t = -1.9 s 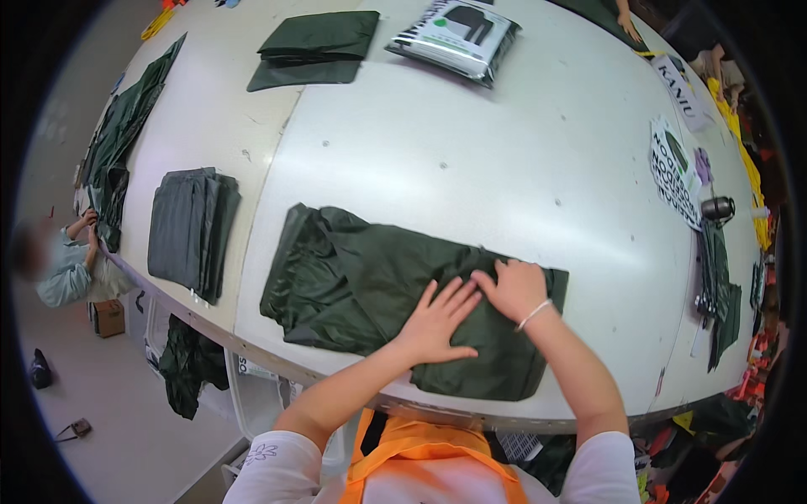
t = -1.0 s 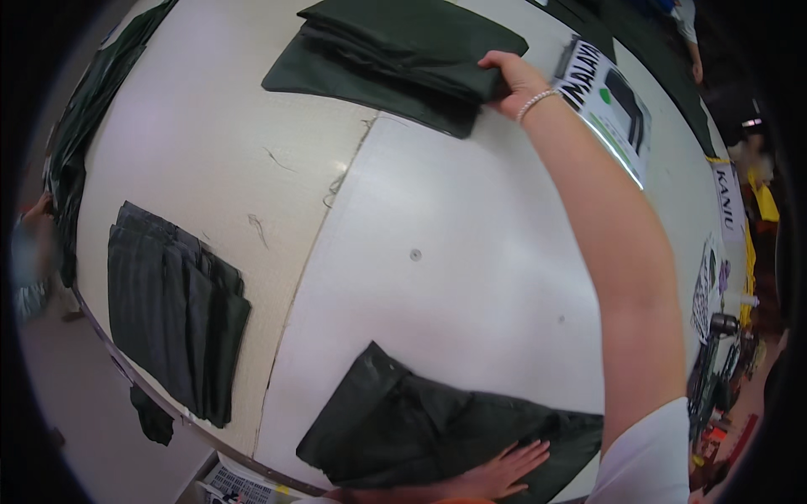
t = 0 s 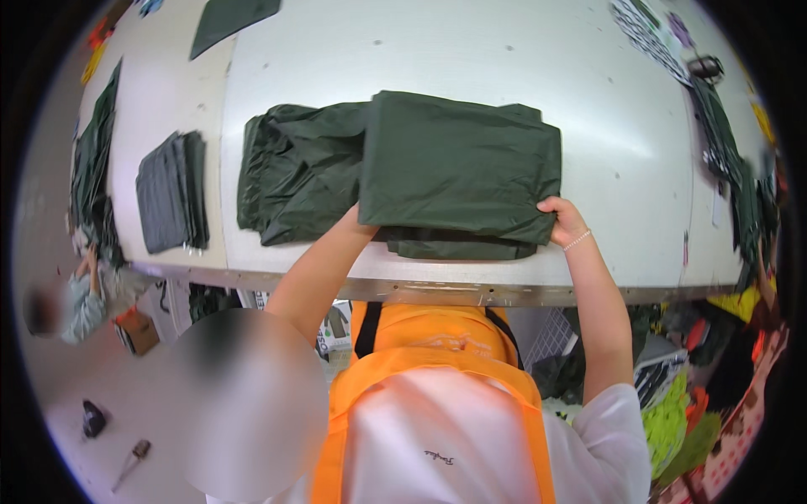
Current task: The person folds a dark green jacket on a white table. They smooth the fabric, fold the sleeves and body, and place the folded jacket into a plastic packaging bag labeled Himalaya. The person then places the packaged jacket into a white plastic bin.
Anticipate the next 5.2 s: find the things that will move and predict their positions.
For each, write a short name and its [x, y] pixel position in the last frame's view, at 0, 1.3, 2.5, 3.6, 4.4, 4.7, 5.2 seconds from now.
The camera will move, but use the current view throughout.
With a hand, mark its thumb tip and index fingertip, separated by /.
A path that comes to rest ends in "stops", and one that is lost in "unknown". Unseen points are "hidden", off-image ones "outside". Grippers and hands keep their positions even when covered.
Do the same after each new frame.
dark green jacket: [334, 170] [342, 168] [485, 189] [416, 195] [404, 228] [408, 207] [383, 195]
folded dark green pants: [456, 168] [435, 165] hidden [633, 214] stops
left hand: [425, 191]/[431, 162] [253, 195]/[256, 190] [489, 269]/[503, 262] [279, 240]/[307, 225] [192, 123]/[195, 118] [318, 181]/[301, 158] [325, 219]/[302, 208]
right hand: [539, 205]/[520, 193] [447, 231]/[422, 192] [570, 198]/[591, 185] [535, 269]/[531, 230] [583, 206]/[559, 178] [559, 159]/[557, 136] [327, 203]/[327, 196]

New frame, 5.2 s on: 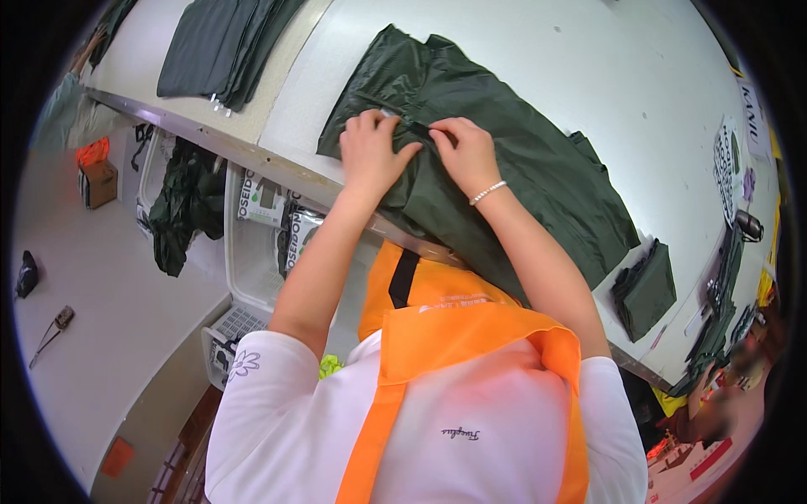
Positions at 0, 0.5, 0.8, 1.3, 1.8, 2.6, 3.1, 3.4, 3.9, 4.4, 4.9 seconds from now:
dark green jacket: [485, 157] [487, 153] [498, 163] [497, 150] [496, 158] [509, 162] [527, 173] [534, 187] [529, 183] [541, 209] [562, 205]
left hand: [413, 146]/[395, 120] [410, 123]/[408, 133] [414, 135]/[409, 137] [456, 164]/[426, 146] [504, 186]/[490, 181] [493, 181]/[483, 171] [518, 261]/[506, 244] [524, 267]/[512, 251] [531, 261]/[514, 240] [526, 252]/[518, 236] [564, 240]/[534, 201]
right hand: [434, 132]/[435, 126] [425, 142]/[423, 135] [434, 160]/[430, 145] [517, 215]/[522, 197] [513, 190]/[512, 182] [550, 256]/[555, 239] [560, 251]/[559, 243] [555, 277]/[561, 278] [554, 268]/[553, 258] [582, 273]/[584, 267] [588, 220]/[586, 198]

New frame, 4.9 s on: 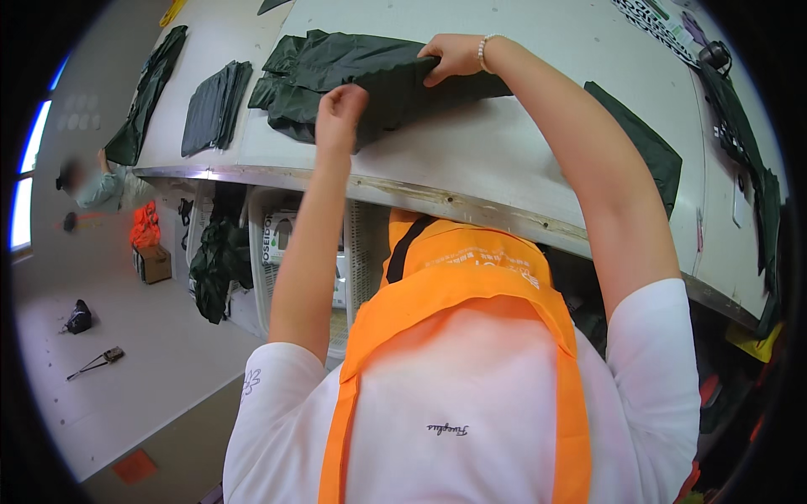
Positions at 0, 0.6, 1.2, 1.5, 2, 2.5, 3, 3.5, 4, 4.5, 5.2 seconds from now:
dark green jacket: [378, 82] [415, 72] [449, 108] [440, 107] [436, 112] [426, 112] [416, 116] [406, 127] [392, 139] [357, 119] [371, 90]
left hand: [373, 93]/[361, 95] [417, 47]/[424, 54] [446, 82]/[460, 84] [447, 85]/[457, 87] [466, 130]/[458, 122] [466, 132]/[458, 121] [464, 124]/[451, 120] [456, 133]/[447, 124] [310, 191]/[329, 186] [243, 172]/[252, 165] [300, 94]/[280, 87]
right hand: [428, 84]/[423, 75] [460, 109]/[467, 110] [520, 139]/[542, 115] [505, 143]/[511, 132] [502, 143]/[501, 139] [499, 156]/[499, 150] [505, 146]/[502, 137] [500, 160]/[499, 133] [495, 173]/[496, 116] [522, 119]/[516, 103] [512, 124]/[525, 79]

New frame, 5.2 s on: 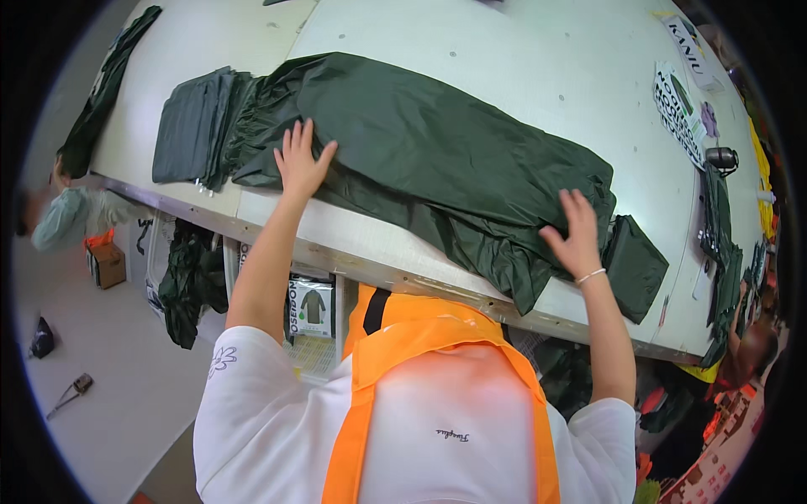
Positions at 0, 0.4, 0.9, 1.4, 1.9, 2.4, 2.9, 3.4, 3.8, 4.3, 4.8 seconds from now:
dark green jacket: [422, 164] [430, 163] [438, 154] [432, 149] [437, 147] [449, 165] [416, 155] [463, 170] [496, 177] [455, 166] [426, 154]
left hand: [325, 138]/[296, 120] [333, 158]/[309, 132] [334, 161]/[311, 133] [395, 163]/[418, 131] [393, 62]/[413, 52] [356, 196]/[372, 164] [317, 99]/[303, 83] [295, 106]/[294, 82] [471, 188]/[485, 148] unknown
right hand: [552, 232]/[577, 193] [536, 258]/[535, 219] [571, 222]/[569, 192] [550, 206]/[542, 168] [565, 176]/[567, 151] [540, 251]/[546, 230] [563, 211]/[575, 185] [565, 202]/[578, 180] [626, 252]/[632, 245] [595, 212]/[597, 210] [465, 171]/[493, 144]

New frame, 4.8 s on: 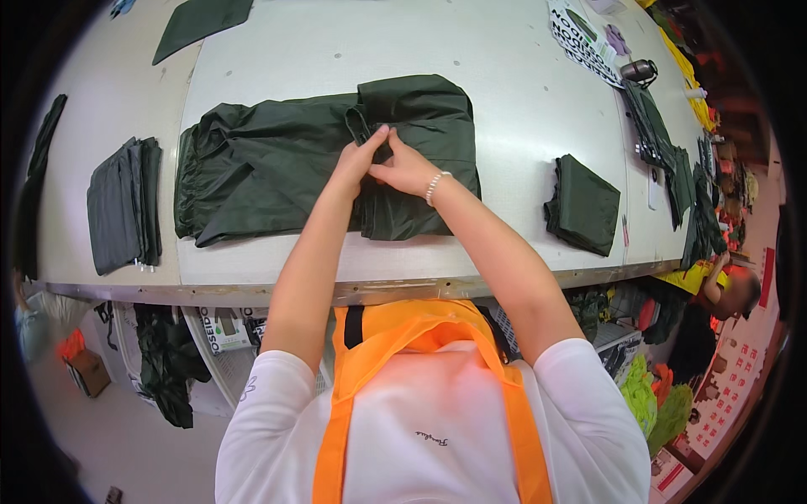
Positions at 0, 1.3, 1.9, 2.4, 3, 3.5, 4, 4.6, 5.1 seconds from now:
dark green jacket: [334, 164] [338, 160] [426, 164] [384, 169] [379, 174] [392, 148] [376, 141] [360, 139] [372, 117]
left hand: [376, 128]/[381, 138] [365, 132]/[368, 148] [461, 101]/[438, 86] [258, 215]/[226, 196] [272, 254]/[247, 201] [228, 174]/[218, 182] [228, 201]/[228, 181] [268, 109]/[243, 84] [215, 55]/[210, 56]
right hand: [374, 167]/[395, 131] [605, 189]/[615, 187] [615, 162]/[593, 154] [524, 209]/[528, 177] [510, 204]/[493, 172] [517, 116]/[515, 99] [513, 128]/[518, 114] [499, 37]/[470, 22] [525, 66]/[524, 48]

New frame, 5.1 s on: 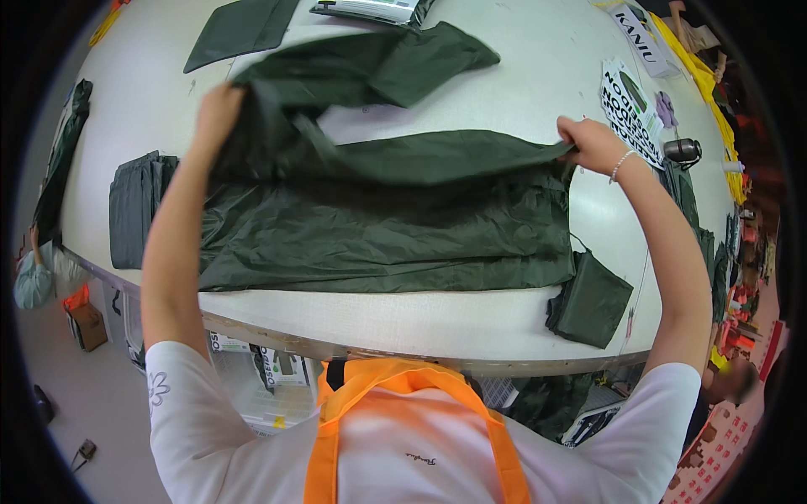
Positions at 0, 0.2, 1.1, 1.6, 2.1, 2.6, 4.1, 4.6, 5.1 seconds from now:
dark green jacket: [391, 195] [382, 173] [387, 180] [387, 212] [380, 227] [344, 254] [381, 254] [390, 253] [329, 249]
left hand: [239, 88]/[235, 85] [185, 60]/[191, 64] [152, 123]/[157, 119] [230, 255]/[209, 232] [232, 270]/[219, 253] [243, 303]/[230, 285] [346, 249]/[336, 211] [473, 287]/[479, 246] [385, 221]/[391, 229]
right hand: [567, 155]/[571, 136] [572, 130]/[577, 112] [602, 159]/[603, 157] [545, 270]/[539, 256] [541, 275]/[541, 269] [403, 120]/[415, 122] [544, 243]/[571, 247] [540, 259]/[547, 249] [378, 261]/[394, 227]

